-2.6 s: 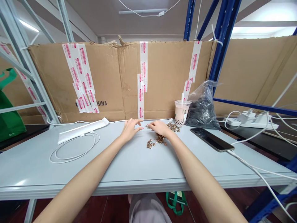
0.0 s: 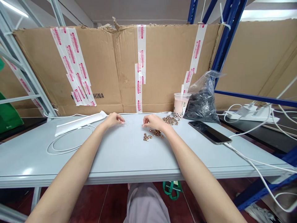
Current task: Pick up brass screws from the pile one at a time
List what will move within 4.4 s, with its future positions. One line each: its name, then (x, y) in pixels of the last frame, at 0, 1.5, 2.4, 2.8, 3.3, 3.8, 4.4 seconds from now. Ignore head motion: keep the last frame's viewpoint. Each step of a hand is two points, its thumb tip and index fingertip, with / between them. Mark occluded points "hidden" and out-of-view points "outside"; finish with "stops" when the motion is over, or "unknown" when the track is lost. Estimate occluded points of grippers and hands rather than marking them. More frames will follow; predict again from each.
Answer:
small brass screw: (142, 126) (141, 126) (138, 121) (139, 119) (138, 116) stops
left hand: (124, 123)/(124, 122) (127, 121)/(125, 121) (138, 119)/(137, 120) (139, 119)/(138, 118) (139, 117)/(139, 116) stops
right hand: (143, 127)/(145, 125) (142, 127)/(143, 126) (139, 121)/(141, 121) (138, 120)/(140, 120) (139, 116)/(140, 117) (139, 115)/(141, 121) (140, 113)/(141, 120)

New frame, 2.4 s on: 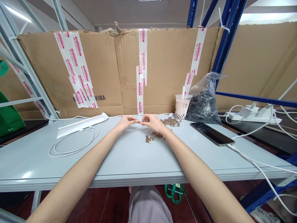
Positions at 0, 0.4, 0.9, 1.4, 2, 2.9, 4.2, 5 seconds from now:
small brass screw: (140, 123) (141, 121) (140, 118) (140, 117) (140, 117) (140, 116) (142, 119) (142, 120)
right hand: (141, 123)/(143, 123) (140, 122)/(142, 122) (141, 118)/(142, 119) (141, 116)/(143, 123) (142, 115)/(143, 122) (141, 116)/(143, 121) stops

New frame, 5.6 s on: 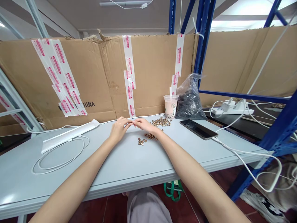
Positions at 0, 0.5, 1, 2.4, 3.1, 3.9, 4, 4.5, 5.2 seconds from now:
small brass screw: (133, 122) (132, 122) (133, 121) (143, 124) hidden hidden hidden hidden hidden
small brass screw: hidden hidden hidden hidden (142, 132) (132, 123) (132, 123) (131, 121) (132, 120)
left hand: (133, 124)/(133, 124) (132, 124)/(133, 123) (132, 123)/(133, 123) (122, 128)/(122, 127) (117, 134)/(119, 134) (131, 123)/(132, 126) (130, 123)/(131, 125) (131, 123)/(130, 120) (131, 121)/(132, 120)
right hand: (133, 121)/(136, 127) (132, 121)/(136, 126) (132, 121)/(135, 126) (143, 127)/(145, 127) (146, 132)/(144, 132) (134, 123)/(133, 123) (134, 124)/(133, 123) (132, 123)/(133, 121) (132, 121)/(133, 124)

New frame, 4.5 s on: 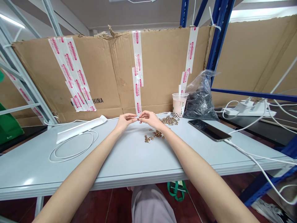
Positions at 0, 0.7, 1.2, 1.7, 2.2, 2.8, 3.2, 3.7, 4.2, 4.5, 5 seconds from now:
left hand: (139, 120)/(137, 117) (138, 119)/(139, 117) (140, 119)/(141, 117) (140, 119)/(140, 116) (141, 119)/(141, 117) (142, 120)/(142, 118) (142, 120)/(142, 119) (142, 119)/(143, 118) (142, 120)/(142, 118) (142, 120)/(142, 119) (142, 123)/(143, 120)
right hand: (139, 120)/(140, 118) (139, 118)/(140, 122) (140, 116)/(144, 121) (141, 115)/(145, 120) (141, 115)/(146, 122) (140, 115)/(145, 122) (140, 116)/(146, 122) (141, 115)/(146, 121) (141, 115)/(146, 122) (141, 117)/(145, 123) (141, 120)/(144, 125)

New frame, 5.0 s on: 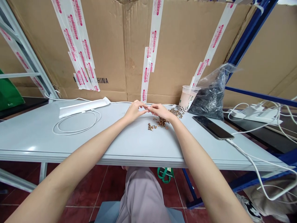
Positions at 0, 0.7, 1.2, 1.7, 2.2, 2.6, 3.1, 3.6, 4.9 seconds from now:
small brass screw: hidden (149, 125) (147, 120) (147, 117) (146, 107) (143, 106) (145, 104) (146, 104) (147, 104)
left hand: (149, 111)/(150, 108) (130, 114)/(129, 104) (126, 114)/(126, 112) (127, 112)/(127, 114) (146, 108)/(145, 111) (143, 104)/(143, 107) (146, 105)/(145, 104) (146, 106)/(147, 104) (147, 106)/(147, 105)
right hand: (148, 107)/(150, 113) (149, 126)/(149, 124) (149, 120)/(149, 119) (148, 117)/(148, 116) (147, 106)/(147, 107) (146, 106)/(146, 106) (145, 104)/(147, 106) (147, 103)/(148, 106) (148, 103)/(150, 109)

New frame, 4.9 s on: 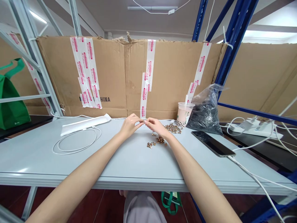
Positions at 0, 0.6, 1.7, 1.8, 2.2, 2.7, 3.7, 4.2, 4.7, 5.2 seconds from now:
small brass screw: hidden hidden hidden hidden hidden hidden hidden hidden (146, 142) (144, 132)
left hand: (144, 123)/(145, 122) (145, 122)/(146, 120) (146, 125)/(147, 123) (147, 125)/(147, 124) (146, 125)/(146, 124) (145, 124)/(145, 123) (145, 128)/(145, 126) (127, 131)/(127, 128) (124, 132)/(125, 131) (127, 128)/(127, 127)
right hand: (145, 121)/(147, 126) (146, 120)/(145, 124) (146, 121)/(151, 127) (147, 120)/(151, 128) (146, 120)/(149, 126) (145, 121)/(147, 126) (145, 123)/(149, 131) (146, 137)/(148, 136) (146, 144)/(146, 140) (145, 133)/(145, 130)

